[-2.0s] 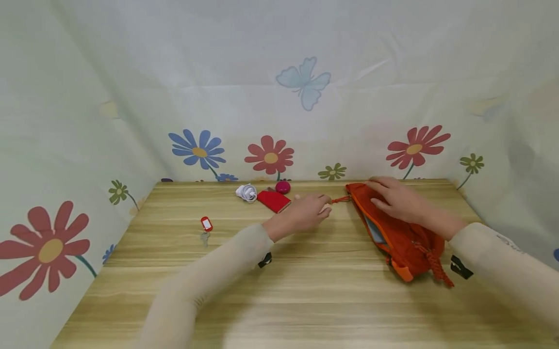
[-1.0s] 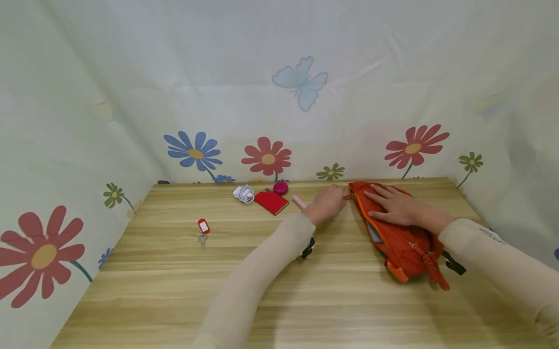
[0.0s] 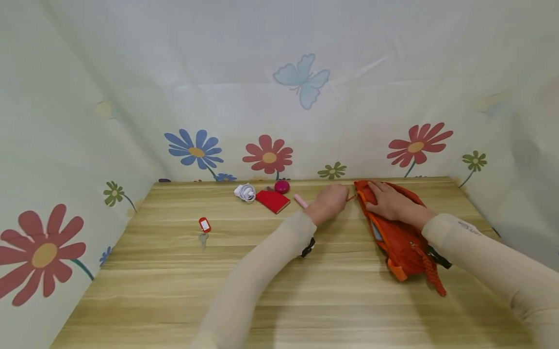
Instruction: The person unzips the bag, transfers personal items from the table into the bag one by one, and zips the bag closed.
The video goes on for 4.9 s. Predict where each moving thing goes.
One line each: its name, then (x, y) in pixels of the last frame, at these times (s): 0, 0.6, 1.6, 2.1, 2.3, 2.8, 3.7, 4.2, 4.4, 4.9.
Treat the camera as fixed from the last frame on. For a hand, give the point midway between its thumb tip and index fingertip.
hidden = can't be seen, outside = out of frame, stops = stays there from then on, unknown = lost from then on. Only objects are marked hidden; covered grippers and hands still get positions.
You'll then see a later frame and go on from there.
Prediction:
orange zippered bag: (399, 231) (404, 232) (404, 232) (403, 232) (403, 232) (401, 231) (399, 229) (394, 228) (391, 228) (384, 228)
left hand: (336, 201) (339, 202) (351, 216) (356, 235) (355, 234) (355, 221) (349, 241) (350, 250) (348, 253) (342, 248)
right hand: (360, 192) (367, 210) (372, 217) (371, 217) (371, 217) (368, 211) (371, 216) (367, 214) (363, 215) (358, 214)

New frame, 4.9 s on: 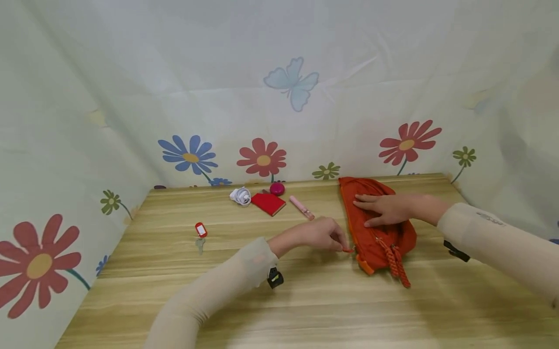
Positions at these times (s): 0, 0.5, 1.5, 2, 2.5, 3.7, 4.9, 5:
left hand: (337, 247) (366, 240) (366, 231) (358, 220) (349, 206) (340, 187) (340, 164) (339, 163)
right hand: (352, 213) (367, 214) (370, 225) (367, 226) (368, 229) (359, 220) (357, 215) (356, 215)

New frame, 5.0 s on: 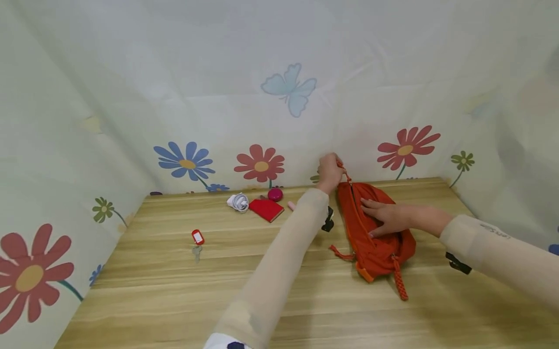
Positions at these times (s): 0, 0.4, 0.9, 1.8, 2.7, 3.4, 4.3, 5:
left hand: (337, 168) (334, 175) (328, 189) (302, 224) (303, 228) (297, 225) (207, 236) (204, 241)
right hand: (356, 221) (355, 222) (355, 217) (357, 217) (355, 215) (364, 206) (364, 204) unknown

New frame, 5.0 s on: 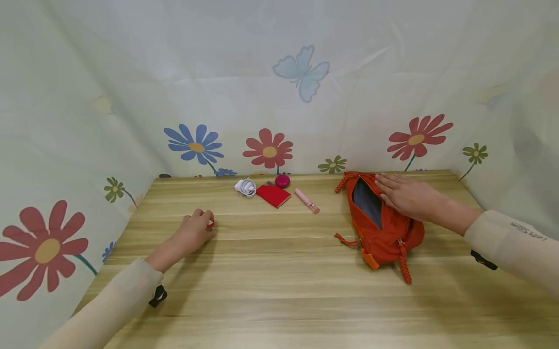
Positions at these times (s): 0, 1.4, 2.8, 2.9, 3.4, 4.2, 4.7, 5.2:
key with red tag: (211, 224) (218, 222) (240, 201) (244, 200) (266, 196) (311, 193) (329, 191) (344, 187)
left hand: (212, 226) (215, 230) (239, 201) (243, 200) (265, 197) (307, 192) (324, 188) (337, 182)

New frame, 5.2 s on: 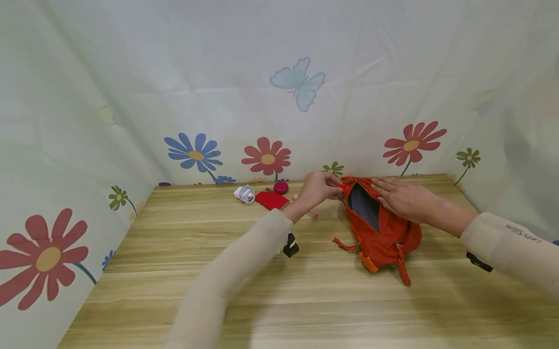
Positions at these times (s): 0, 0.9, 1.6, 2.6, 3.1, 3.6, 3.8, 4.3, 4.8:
key with red tag: (341, 192) (361, 197) (367, 212) stops
left hand: (335, 187) (355, 195) (353, 196) (274, 176) (259, 185) (251, 194) (250, 194) (247, 197) (243, 194)

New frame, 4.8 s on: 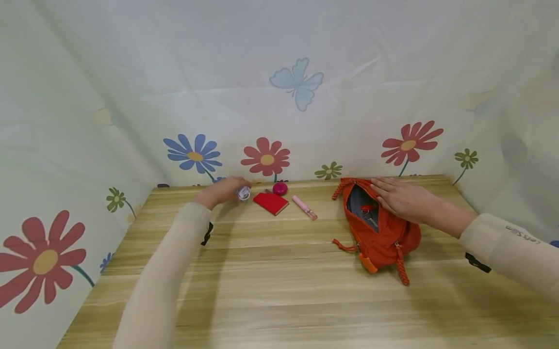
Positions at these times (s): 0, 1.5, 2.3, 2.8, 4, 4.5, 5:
white charger with coiled cable: (243, 194) (277, 188) (312, 189) (341, 197) (361, 206) (368, 207) (368, 205)
left hand: (242, 194) (276, 190) (309, 190) (339, 198) (353, 206) (356, 204) (348, 206)

